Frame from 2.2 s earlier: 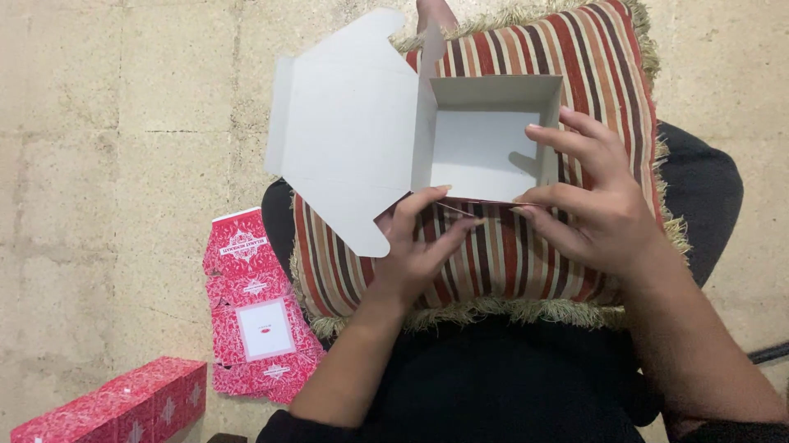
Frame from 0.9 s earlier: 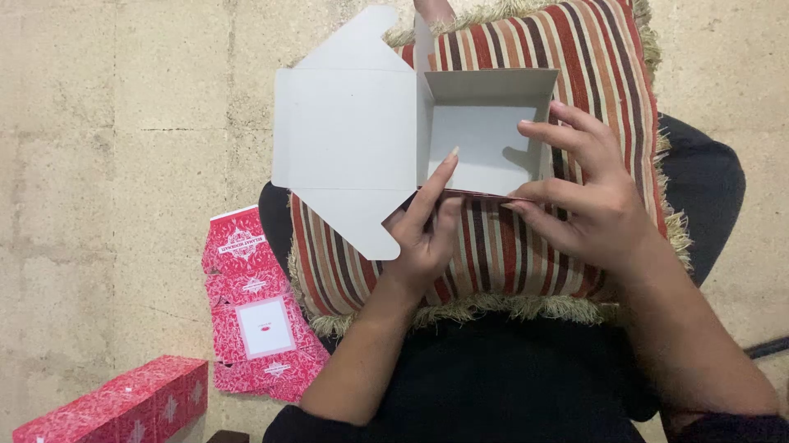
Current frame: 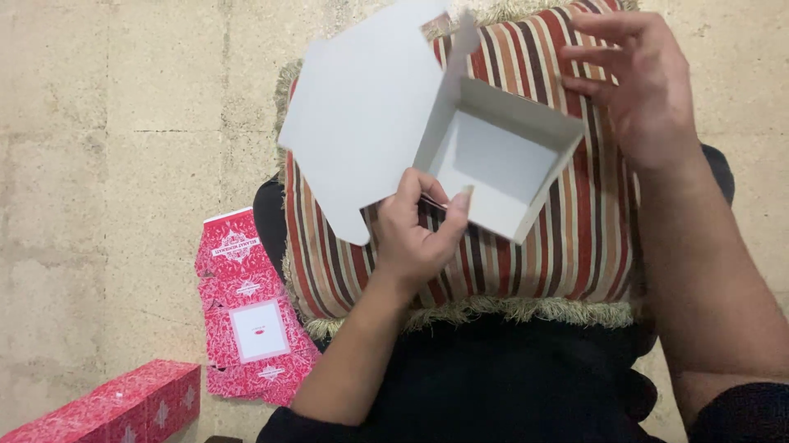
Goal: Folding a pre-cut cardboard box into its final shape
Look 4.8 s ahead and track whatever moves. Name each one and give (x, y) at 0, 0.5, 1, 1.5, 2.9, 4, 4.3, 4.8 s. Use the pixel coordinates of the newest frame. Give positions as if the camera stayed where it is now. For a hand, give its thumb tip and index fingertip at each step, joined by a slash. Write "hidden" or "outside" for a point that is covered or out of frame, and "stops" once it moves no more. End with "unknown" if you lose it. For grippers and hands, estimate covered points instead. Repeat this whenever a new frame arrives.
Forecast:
pink patterned cardboard box with white interior: (450, 138) (454, 134) (452, 127) (448, 133) (489, 110) stops
left hand: (464, 197)/(443, 207) (410, 165)/(429, 149) (414, 191)/(399, 140) (512, 235)/(499, 196) (471, 207)/(469, 203) (474, 197)/(460, 206) (481, 195)/(473, 198) (482, 188)/(479, 187)
right hand: (645, 44)/(595, 28) (534, 57)/(574, 6) (553, 100)/(577, 95) (535, 148)/(546, 125) (498, 179)/(521, 160) (522, 179)/(509, 160) (522, 180)/(499, 168) (499, 214)/(484, 169)

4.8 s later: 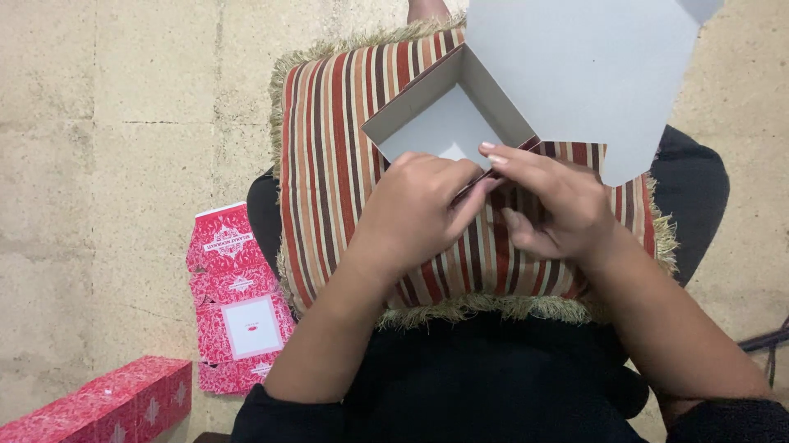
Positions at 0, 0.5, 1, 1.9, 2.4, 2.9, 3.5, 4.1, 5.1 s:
pink patterned cardboard box with white interior: (491, 105) (493, 104) (494, 113) (496, 116) (495, 110) (508, 128) (498, 126) (500, 131) (477, 166)
left hand: (485, 184)/(481, 183) (480, 184)/(488, 174) (479, 193)/(480, 193) (485, 206)/(479, 196) (489, 194)/(497, 166) (488, 147)/(470, 153) (464, 150)/(453, 126) (448, 130)/(459, 104) (414, 102)/(395, 67)
right hand: (501, 211)/(487, 164) (500, 246)/(499, 221) (514, 174)/(531, 146) (527, 177)/(530, 142) (554, 177)/(547, 137) (541, 164)/(541, 173) (548, 130)/(554, 85) (553, 127)/(571, 80) (554, 152)/(578, 80)

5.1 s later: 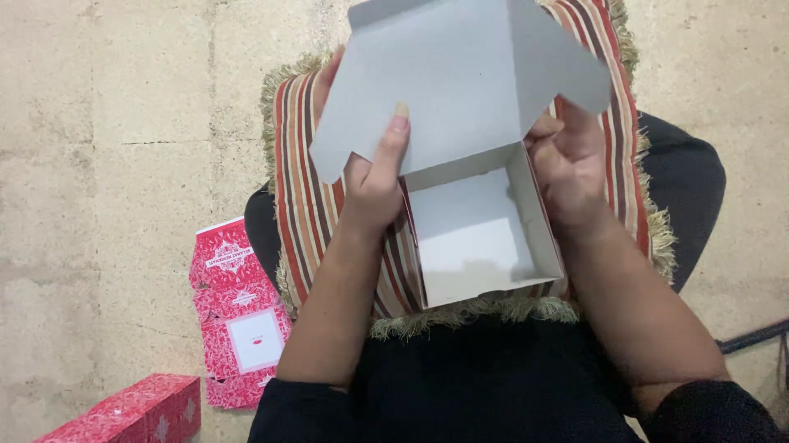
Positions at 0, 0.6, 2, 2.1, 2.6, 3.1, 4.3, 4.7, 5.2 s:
pink patterned cardboard box with white interior: (466, 170) (473, 179) (473, 185) (472, 189) (465, 167) (460, 157) (490, 162) (495, 148) (497, 127)
left hand: (400, 111)/(380, 79) (424, 129)/(409, 102) (468, 156)/(458, 156) (479, 153)/(468, 151) (475, 117)/(457, 115) (470, 110)/(450, 109) (422, 93)/(409, 138) (439, 109)/(420, 143) (444, 131)/(424, 144)
right hand: (541, 152)/(558, 81) (519, 132)/(529, 96) (516, 74)/(526, 135) (520, 80)/(534, 137) (512, 87)/(518, 131) (500, 94)/(508, 126) (475, 133)/(484, 68) (483, 113)/(499, 52) (485, 87)/(515, 33)

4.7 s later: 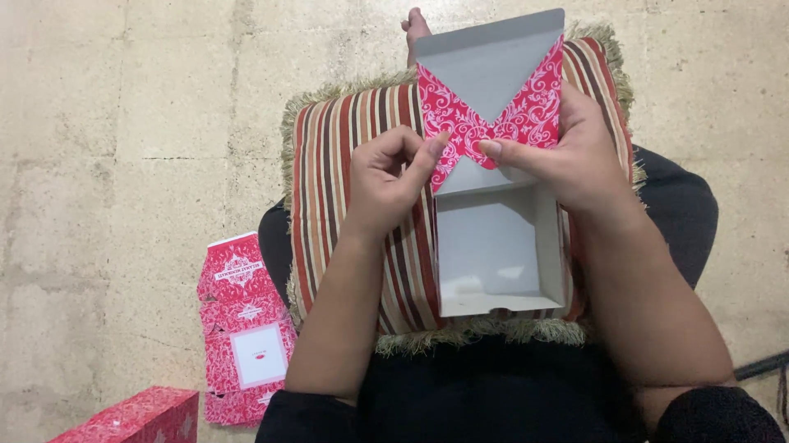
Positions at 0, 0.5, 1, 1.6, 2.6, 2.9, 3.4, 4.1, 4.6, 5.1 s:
pink patterned cardboard box with white interior: (493, 178) (495, 160) (479, 178) (466, 188) (470, 196) (467, 199) (486, 254) (489, 266) (481, 248) (479, 256)
left hand: (443, 143)/(425, 172) (447, 162)/(429, 173) (448, 144)/(452, 139) (470, 155)/(454, 159) (438, 120)/(406, 63) (439, 116)/(376, 35) (438, 111)/(421, 129) (462, 169)/(457, 153) (465, 137)/(468, 131) (475, 160)/(456, 165)
right hand: (482, 147)/(497, 95) (484, 125)/(511, 80) (466, 153)/(485, 81) (490, 115)/(493, 136) (528, 72)/(525, 47) (505, 97)/(514, 48) (506, 90)/(497, 94) (484, 154)/(474, 123) (496, 129)/(492, 119) (484, 143)/(498, 151)

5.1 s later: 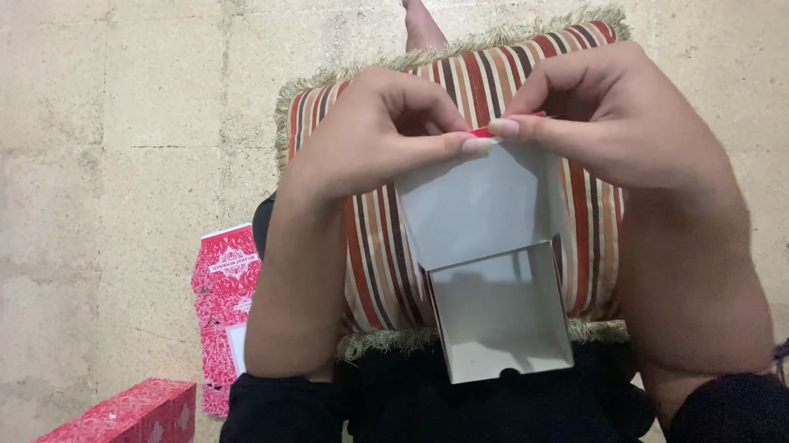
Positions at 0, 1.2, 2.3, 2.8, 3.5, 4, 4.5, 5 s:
pink patterned cardboard box with white interior: (487, 251) (450, 181) (429, 127) (436, 134) (416, 146) (421, 149) (416, 146) (414, 145)
left hand: (485, 148)/(464, 153) (382, 39)/(380, 84) (452, 215)/(459, 195) (454, 209)/(462, 191) (441, 211)/(437, 195) (443, 211)/(440, 200) (446, 223)/(441, 201) (456, 195)/(443, 174)
right hand: (494, 130)/(508, 139) (491, 186)/(505, 57) (479, 181)/(504, 92) (478, 166)/(485, 92) (458, 188)/(454, 108) (470, 178)/(474, 109) (463, 193)/(466, 118) (491, 165)/(476, 105)

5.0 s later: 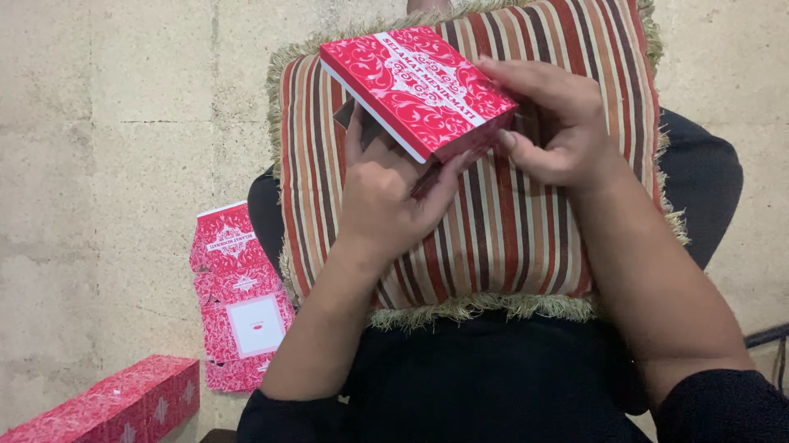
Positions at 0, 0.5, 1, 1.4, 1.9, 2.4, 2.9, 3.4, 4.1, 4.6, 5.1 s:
pink patterned cardboard box with white interior: (419, 111) (418, 109) (420, 109) (433, 123) (428, 126) (446, 132) (442, 130) (441, 131) (443, 132) (449, 131) (505, 136)
left hand: (464, 166)/(450, 143) (460, 165)/(444, 142) (483, 164)/(465, 143) (498, 208)/(471, 182) (449, 247)/(445, 199) (385, 160)/(379, 102) (364, 111)/(372, 74) (368, 131)/(361, 76) (361, 124)/(352, 52) (373, 118)/(351, 71) (448, 184)/(427, 108)
right hand: (502, 133)/(487, 65) (499, 123)/(488, 76) (491, 175)/(542, 54) (505, 172)/(518, 69) (477, 169)/(508, 83) (496, 159)/(508, 80) (497, 157)/(507, 80) (494, 154)/(506, 75) (489, 159)/(505, 73) (493, 155)/(507, 68) (550, 131)/(548, 55)

